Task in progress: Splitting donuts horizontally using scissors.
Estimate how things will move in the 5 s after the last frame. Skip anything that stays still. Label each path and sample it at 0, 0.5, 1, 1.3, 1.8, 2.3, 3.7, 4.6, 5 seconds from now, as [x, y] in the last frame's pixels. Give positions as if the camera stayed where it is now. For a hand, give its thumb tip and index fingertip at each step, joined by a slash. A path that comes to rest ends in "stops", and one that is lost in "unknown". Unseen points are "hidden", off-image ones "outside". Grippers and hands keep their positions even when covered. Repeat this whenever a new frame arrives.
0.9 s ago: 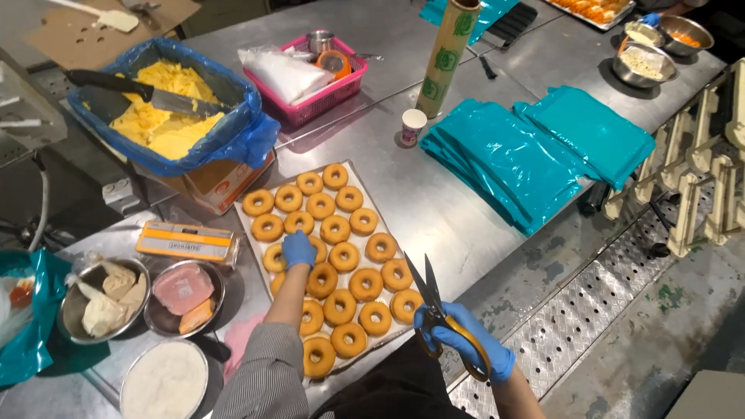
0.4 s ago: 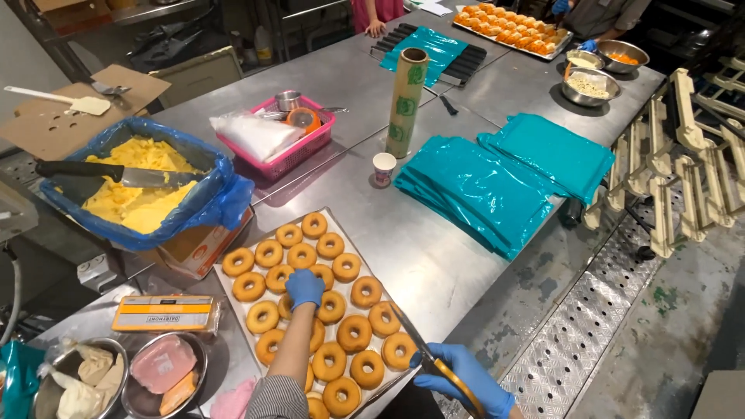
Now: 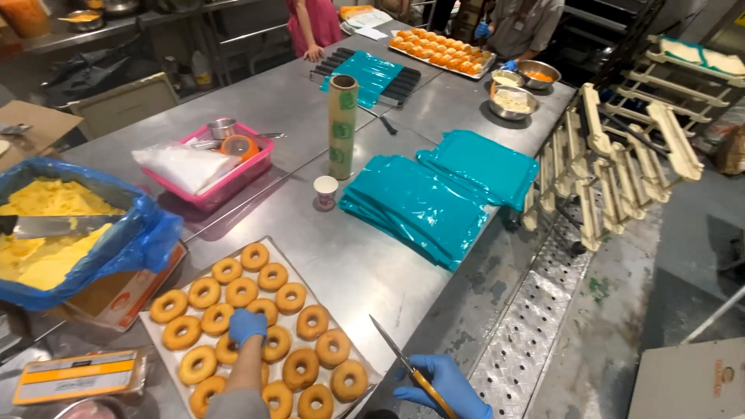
gold-handled scissors: [409, 367] [648, 317] [395, 373] [398, 358] [407, 356] [641, 290] [421, 326] [436, 323] [422, 324]
golden ring donut: [262, 312] [304, 301] [317, 332] [309, 325] [326, 306] [323, 282] [370, 281] [388, 283] [364, 272]
left hand: [261, 316]/[244, 316] [311, 305]/[292, 289] [325, 332]/[309, 321] [314, 325]/[300, 319] [331, 306]/[316, 298] [328, 287]/[302, 273] [375, 292]/[345, 265] [392, 275]/[391, 253] [355, 269]/[340, 249]
right hand: [399, 397]/[403, 382] [630, 316]/[612, 308] [397, 384]/[395, 368] [405, 368]/[403, 361] [413, 359]/[410, 350] [626, 303]/[612, 289] [453, 322]/[390, 343] [483, 325]/[410, 343] [440, 349]/[429, 363]

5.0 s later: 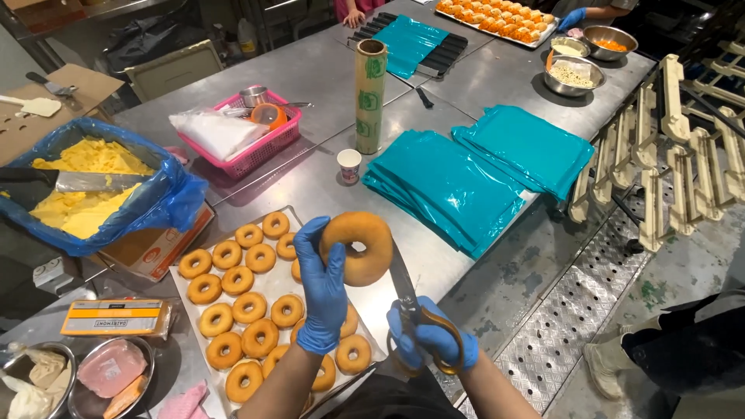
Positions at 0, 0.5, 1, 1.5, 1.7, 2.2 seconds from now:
gold-handled scissors: [410, 307] [414, 316] [415, 311] [418, 307] [422, 306] [425, 303]
golden ring donut: [356, 248] [379, 280] [372, 259] [381, 255] [365, 246] [388, 267]
left hand: [341, 246]/[326, 223] [375, 275]/[377, 243] [366, 247]/[372, 229] [378, 264]/[361, 216] [360, 254]/[347, 207] [379, 276]/[385, 221]
right hand: [422, 336]/[415, 347] [449, 326]/[391, 335] [450, 324]/[385, 306] [406, 320]/[415, 329] [416, 332]/[420, 334] [448, 317]/[411, 334]

